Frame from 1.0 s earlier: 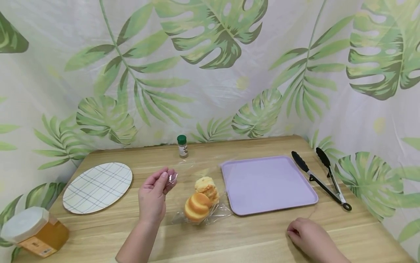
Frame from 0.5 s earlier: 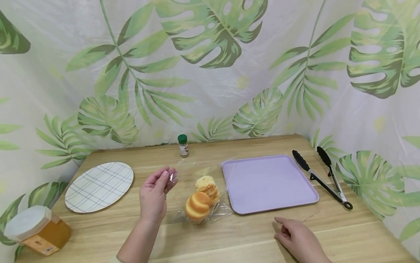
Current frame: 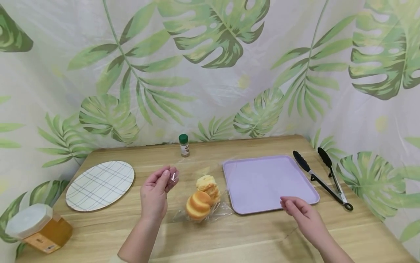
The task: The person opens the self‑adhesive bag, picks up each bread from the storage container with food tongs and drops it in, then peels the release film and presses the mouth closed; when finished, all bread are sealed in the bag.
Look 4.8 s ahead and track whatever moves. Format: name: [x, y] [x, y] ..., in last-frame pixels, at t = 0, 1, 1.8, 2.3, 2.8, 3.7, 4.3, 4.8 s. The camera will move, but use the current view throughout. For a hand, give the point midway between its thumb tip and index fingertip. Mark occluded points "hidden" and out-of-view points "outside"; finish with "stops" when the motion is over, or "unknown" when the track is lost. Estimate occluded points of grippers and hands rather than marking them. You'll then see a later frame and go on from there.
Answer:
right hand: [274, 197] [222, 162] [223, 160] [223, 158] [223, 158] [228, 163] stops

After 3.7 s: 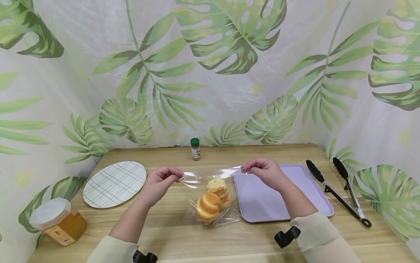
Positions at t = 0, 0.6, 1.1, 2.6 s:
left hand: [174, 174] [177, 174] [176, 174] [185, 176]
right hand: [238, 169] [239, 169] [236, 169] [205, 179]

